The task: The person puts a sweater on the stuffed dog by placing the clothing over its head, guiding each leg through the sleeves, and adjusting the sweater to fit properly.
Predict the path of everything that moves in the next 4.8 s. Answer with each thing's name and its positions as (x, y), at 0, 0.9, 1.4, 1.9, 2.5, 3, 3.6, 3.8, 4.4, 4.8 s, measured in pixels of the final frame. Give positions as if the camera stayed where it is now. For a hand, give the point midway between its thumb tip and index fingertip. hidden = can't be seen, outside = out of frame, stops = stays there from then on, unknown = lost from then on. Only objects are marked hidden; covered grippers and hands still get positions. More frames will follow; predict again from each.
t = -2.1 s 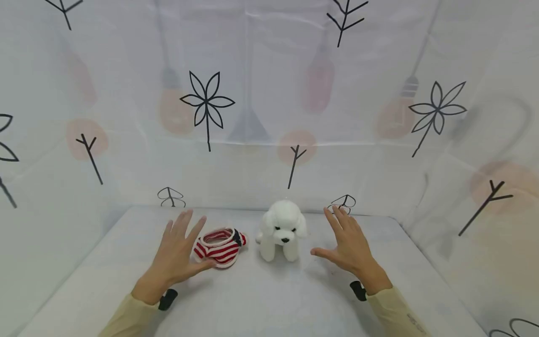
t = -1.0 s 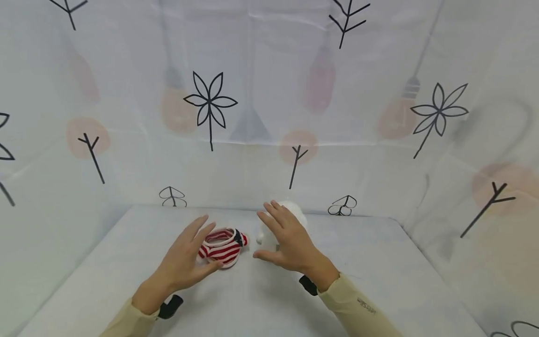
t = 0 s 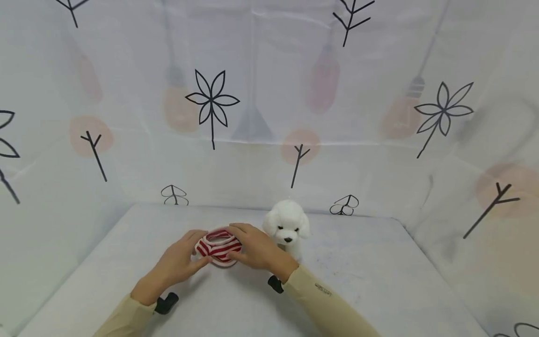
red and white striped sweater: (221, 247) (223, 251) (223, 250) (224, 244) (233, 229) (263, 207) (288, 200) (286, 205) (285, 208) (290, 215)
left hand: (217, 247) (222, 249) (223, 248) (223, 244) (233, 228) (262, 207) (286, 198) (286, 203) (289, 217) (291, 223)
right hand: (233, 243) (235, 246) (234, 244) (235, 240) (246, 227) (275, 204) (300, 196) (299, 202) (299, 212) (301, 217)

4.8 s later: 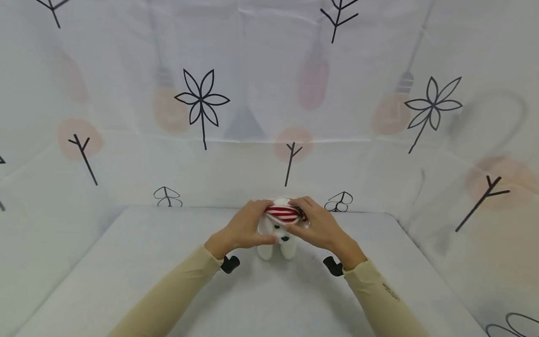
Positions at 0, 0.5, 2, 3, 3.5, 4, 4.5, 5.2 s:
red and white striped sweater: (283, 214) (286, 214) (262, 234) (260, 245) (264, 230) (263, 227) stops
white stuffed dog: (279, 232) (281, 232) (263, 243) (261, 236) (263, 233) (261, 234) (260, 242) (262, 243)
left hand: (284, 222) (284, 224) (259, 240) (257, 242) (261, 229) (258, 225) (258, 223) (261, 226)
right hand: (294, 216) (297, 223) (280, 241) (273, 245) (280, 227) stops

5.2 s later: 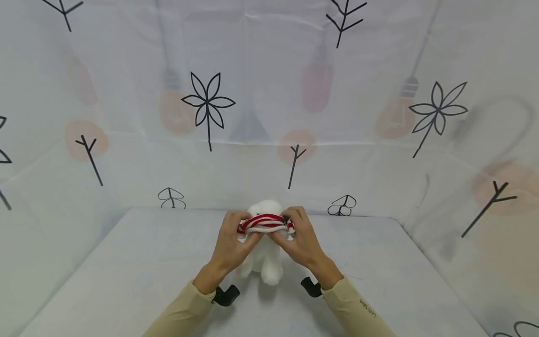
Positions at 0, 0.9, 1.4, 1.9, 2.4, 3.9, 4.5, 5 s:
red and white striped sweater: (266, 224) (268, 228) (268, 234) (267, 235) (267, 236) (263, 227) (266, 226) (267, 220)
white stuffed dog: (264, 243) (266, 244) (265, 246) (265, 245) (264, 245) (266, 233) stops
left hand: (264, 227) (267, 232) (268, 236) (267, 237) (267, 238) (260, 227) stops
right hand: (281, 228) (282, 230) (281, 235) (281, 235) (282, 238) (279, 239) (274, 244) (267, 251)

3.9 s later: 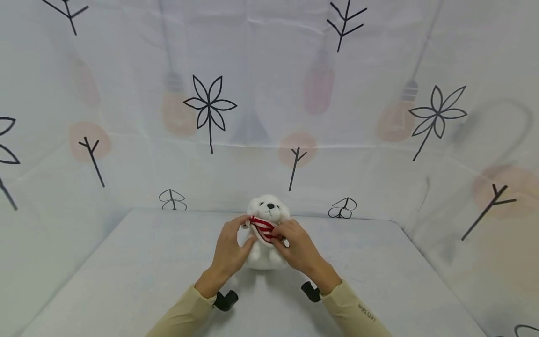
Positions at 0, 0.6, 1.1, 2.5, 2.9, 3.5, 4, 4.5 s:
red and white striped sweater: (264, 228) (266, 227) (268, 222) (263, 227) (264, 227) (263, 231) (263, 239) (266, 240)
white stuffed dog: (267, 234) (267, 233) (265, 231) (258, 234) (262, 234) (261, 240) (266, 246) (268, 254)
left hand: (261, 228) (263, 229) (262, 229) (268, 232) (268, 236) (269, 237) (265, 238) (268, 242)
right hand: (279, 240) (274, 246) (268, 252) (276, 242) (277, 242) (269, 243) (272, 242) (272, 239)

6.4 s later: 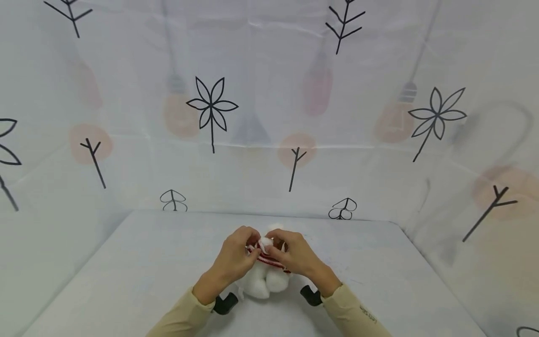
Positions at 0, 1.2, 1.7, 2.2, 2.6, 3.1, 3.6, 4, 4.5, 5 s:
red and white striped sweater: (268, 256) (268, 253) (266, 252) (266, 252) (260, 245) (258, 242) (261, 242) (255, 238) (266, 231) (265, 230)
white stuffed dog: (267, 265) (268, 261) (267, 260) (265, 259) (260, 255) (257, 252) (265, 250) stops
left hand: (266, 246) (266, 245) (266, 242) (268, 239) (261, 231) (253, 230) (257, 237) (266, 236) stops
right hand: (272, 246) (277, 234) (273, 236) (272, 233) (267, 238) (271, 245) (281, 229) (275, 234) stops

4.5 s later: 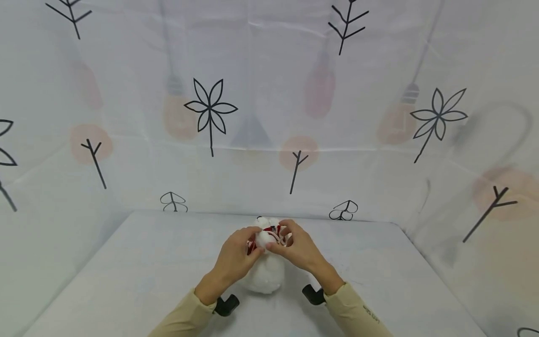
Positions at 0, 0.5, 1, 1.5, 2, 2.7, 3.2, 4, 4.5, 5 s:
red and white striped sweater: (269, 237) (269, 237) (271, 240) (271, 240) (271, 241) (262, 250) (263, 250) (264, 248) (259, 252) (258, 254)

